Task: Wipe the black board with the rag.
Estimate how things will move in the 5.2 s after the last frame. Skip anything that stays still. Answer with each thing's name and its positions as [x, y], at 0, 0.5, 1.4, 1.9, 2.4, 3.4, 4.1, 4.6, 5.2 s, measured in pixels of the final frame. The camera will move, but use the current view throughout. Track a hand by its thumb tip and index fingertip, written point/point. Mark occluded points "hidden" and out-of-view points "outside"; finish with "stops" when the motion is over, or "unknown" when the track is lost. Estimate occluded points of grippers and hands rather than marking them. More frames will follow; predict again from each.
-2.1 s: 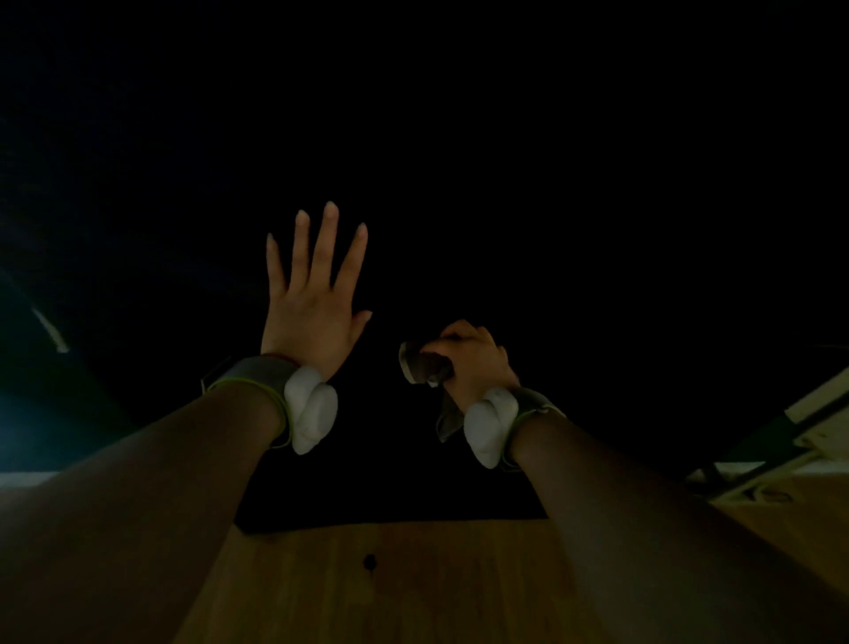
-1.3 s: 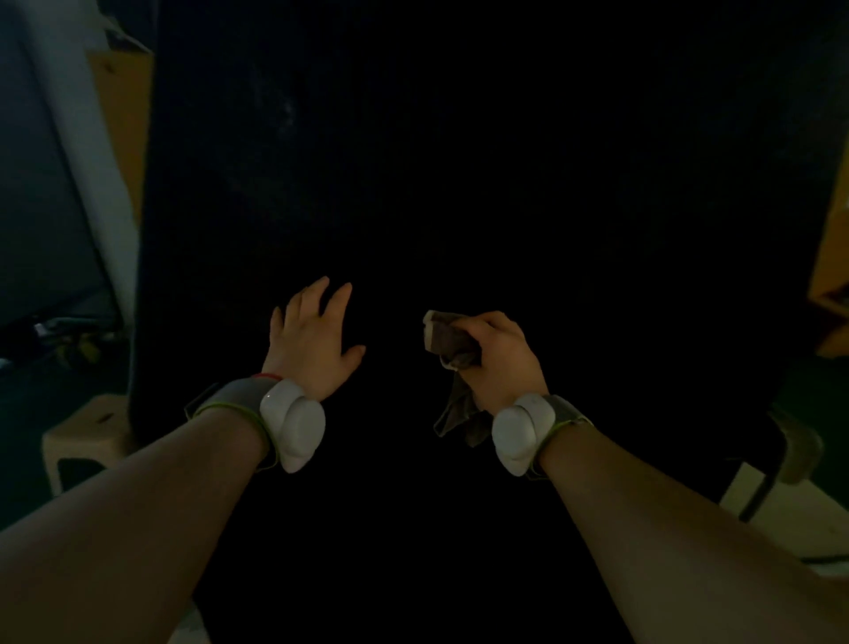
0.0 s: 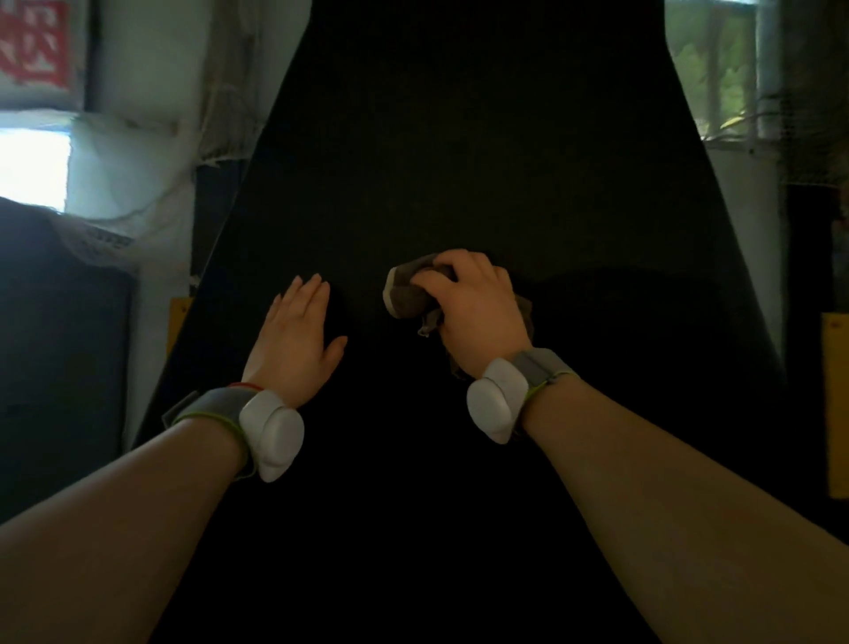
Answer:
brown rag: [438, 295] [439, 269] [409, 344] [396, 354] [395, 318] [376, 420] [375, 458] [373, 482] [372, 467]
left hand: [347, 337]/[329, 277] [348, 325]/[328, 268] [338, 358]/[331, 291] [339, 361]/[335, 295] [315, 392]/[312, 324] [311, 429]/[308, 356] [312, 425]/[308, 357] [309, 480]/[302, 401] [308, 478]/[302, 401]
right hand: [435, 309]/[411, 279] [432, 274]/[412, 251] [407, 349]/[380, 332] [392, 356]/[369, 334] [399, 334]/[376, 306] [380, 421]/[356, 403] [357, 455]/[343, 446] [370, 482]/[348, 470] [356, 471]/[343, 457]

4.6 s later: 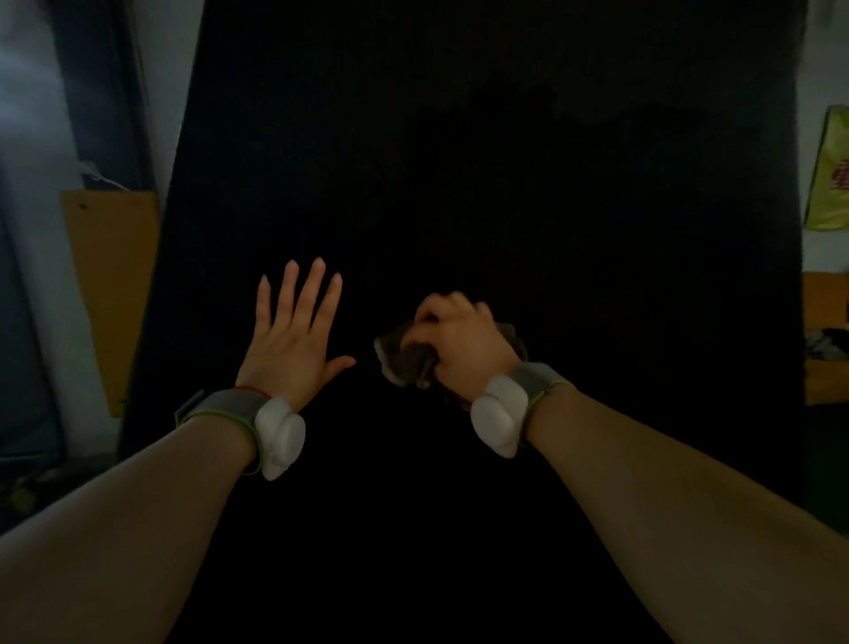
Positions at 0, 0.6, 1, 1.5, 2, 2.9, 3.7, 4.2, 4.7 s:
brown rag: [427, 356] [422, 341] [432, 415] [421, 353] [417, 451] [403, 490] [400, 447] [401, 550] [402, 479]
left hand: [347, 362]/[333, 275] [347, 361]/[332, 276] [346, 409]/[327, 323] [347, 419]/[325, 328] [344, 442]/[327, 358] [339, 465]/[325, 384] [339, 506]/[321, 427] [331, 559]/[320, 481] [333, 559]/[319, 483]
right hand: [425, 355]/[396, 347] [405, 347]/[386, 334] [398, 422]/[385, 414] [416, 371]/[393, 330] [395, 459]/[381, 438] [383, 486]/[373, 475] [394, 446]/[384, 420] [380, 542]/[372, 534] [406, 492]/[389, 464]

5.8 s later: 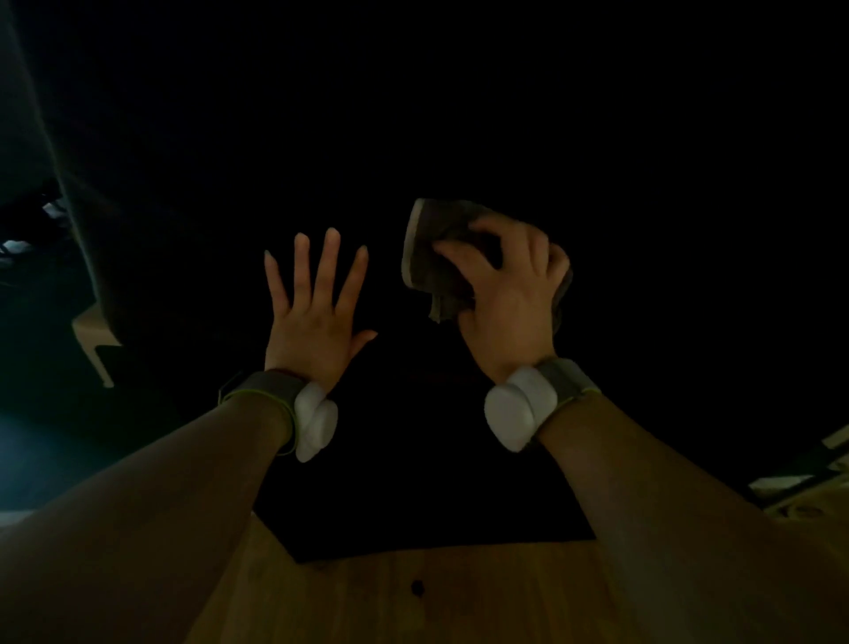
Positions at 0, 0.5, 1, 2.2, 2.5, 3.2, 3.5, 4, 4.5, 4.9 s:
brown rag: [459, 260] [446, 385] [441, 343] [415, 396] [422, 346] [500, 130] outside hidden hidden hidden
left hand: [377, 324]/[356, 242] [377, 324]/[359, 242] [368, 357]/[348, 289] [338, 369]/[336, 307] [315, 319]/[299, 240] [294, 55]/outside outside unknown
right hand: [461, 280]/[446, 246] [424, 379]/[418, 350] [442, 352]/[431, 321] [408, 395]/[401, 363] [420, 348]/[413, 305] [505, 116]/[487, 38] outside unknown

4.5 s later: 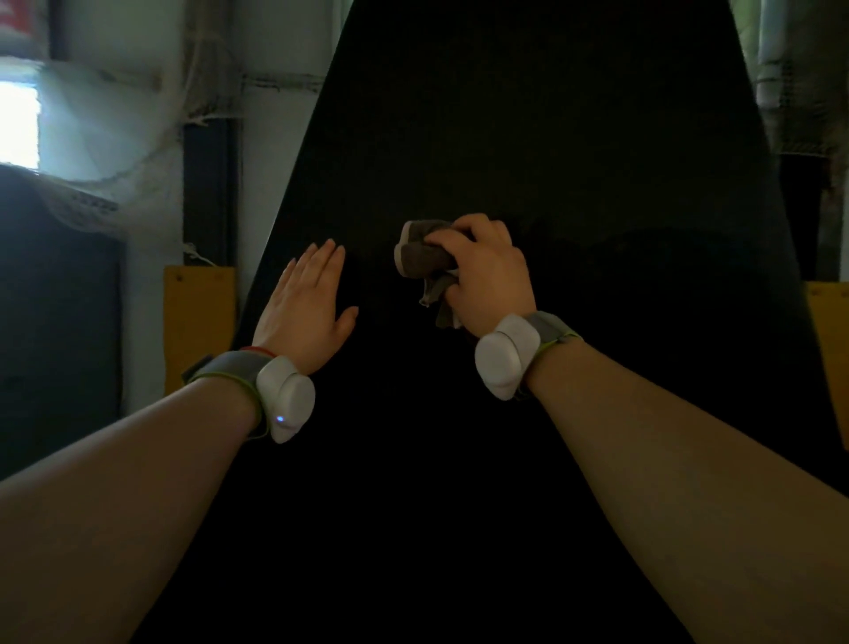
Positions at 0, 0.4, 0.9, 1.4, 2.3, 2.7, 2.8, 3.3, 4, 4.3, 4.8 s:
brown rag: [439, 266] [438, 227] [428, 257] [414, 374] [406, 338] [404, 362] [423, 296] [403, 374] [395, 357] [394, 413] [399, 352]
left hand: [355, 306]/[339, 239] [355, 288]/[340, 229] [348, 306]/[340, 247] [350, 305]/[339, 246] [348, 318]/[341, 257] [339, 365]/[330, 294] [341, 364]/[331, 295] [341, 363]/[331, 295] [335, 396]/[329, 321] [334, 399]/[329, 326] [329, 433]/[323, 349]
right hand: [448, 277]/[426, 239] [448, 234]/[431, 197] [427, 264]/[414, 241] [414, 372]/[391, 366] [392, 338]/[377, 321] [411, 367]/[384, 348] [429, 315]/[406, 285] [392, 378]/[379, 360] [393, 362]/[380, 338] [378, 411]/[368, 397] [402, 366]/[383, 340]

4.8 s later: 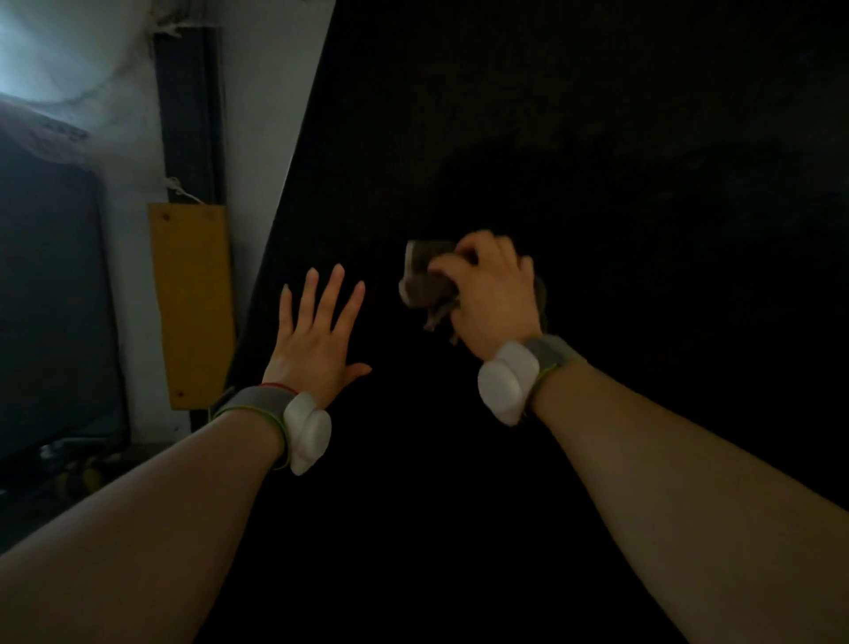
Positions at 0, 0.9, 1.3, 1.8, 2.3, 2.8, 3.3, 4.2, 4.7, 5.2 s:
brown rag: [448, 283] [440, 411] [448, 296] [440, 409] [437, 323] [428, 423] [429, 376] [419, 455] [432, 379] [420, 468]
left hand: [363, 373]/[357, 280] [364, 402]/[353, 312] [359, 413]/[351, 316] [366, 420]/[353, 332] [352, 445]/[348, 349] [358, 433]/[352, 350] [356, 467]/[346, 384] [339, 488]/[342, 411] [345, 507]/[341, 427] [353, 498]/[347, 426]
right hand: [453, 298]/[429, 269] [429, 408]/[410, 395] [448, 304]/[434, 275] [420, 407]/[407, 390] [437, 329]/[423, 299] [408, 419]/[397, 398] [429, 391]/[414, 358] [403, 455]/[392, 431] [432, 407]/[422, 368] [408, 468]/[403, 439]

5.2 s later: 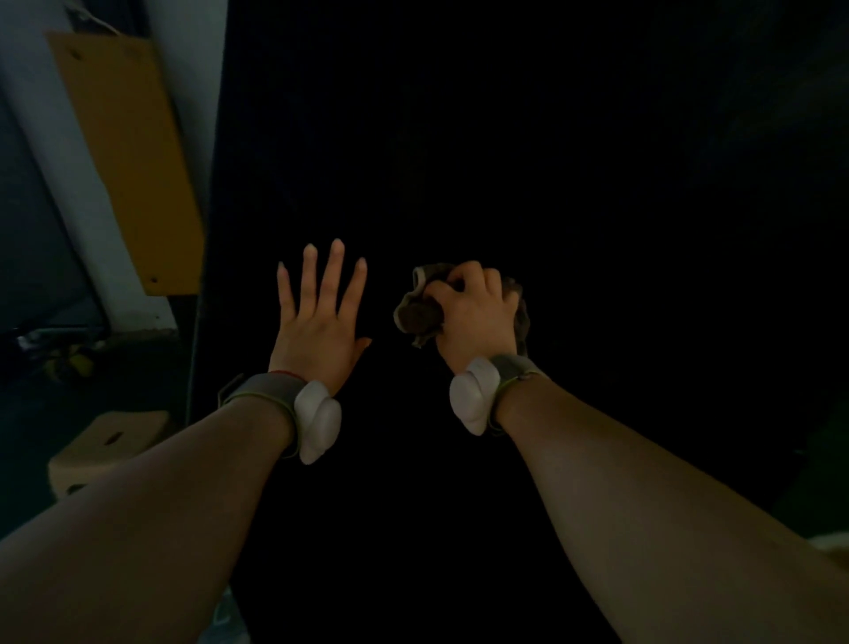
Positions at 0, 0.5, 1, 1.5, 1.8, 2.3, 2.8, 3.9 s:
brown rag: [443, 305] [450, 366] [436, 321] [432, 367] [437, 393] [429, 360] [431, 448] [421, 432]
left hand: [371, 338]/[361, 259] [363, 341]/[356, 259] [360, 341]/[354, 257] [360, 389]/[349, 317] [365, 388]/[349, 320] [361, 388]/[350, 317] [365, 400]/[349, 334] [352, 465]/[344, 411]
right hand: [430, 305]/[422, 277] [436, 365]/[422, 344] [428, 325]/[423, 293] [419, 366]/[415, 336] [430, 397]/[420, 369] [418, 365]/[417, 337] [416, 449]/[408, 421] [408, 446]/[411, 422]

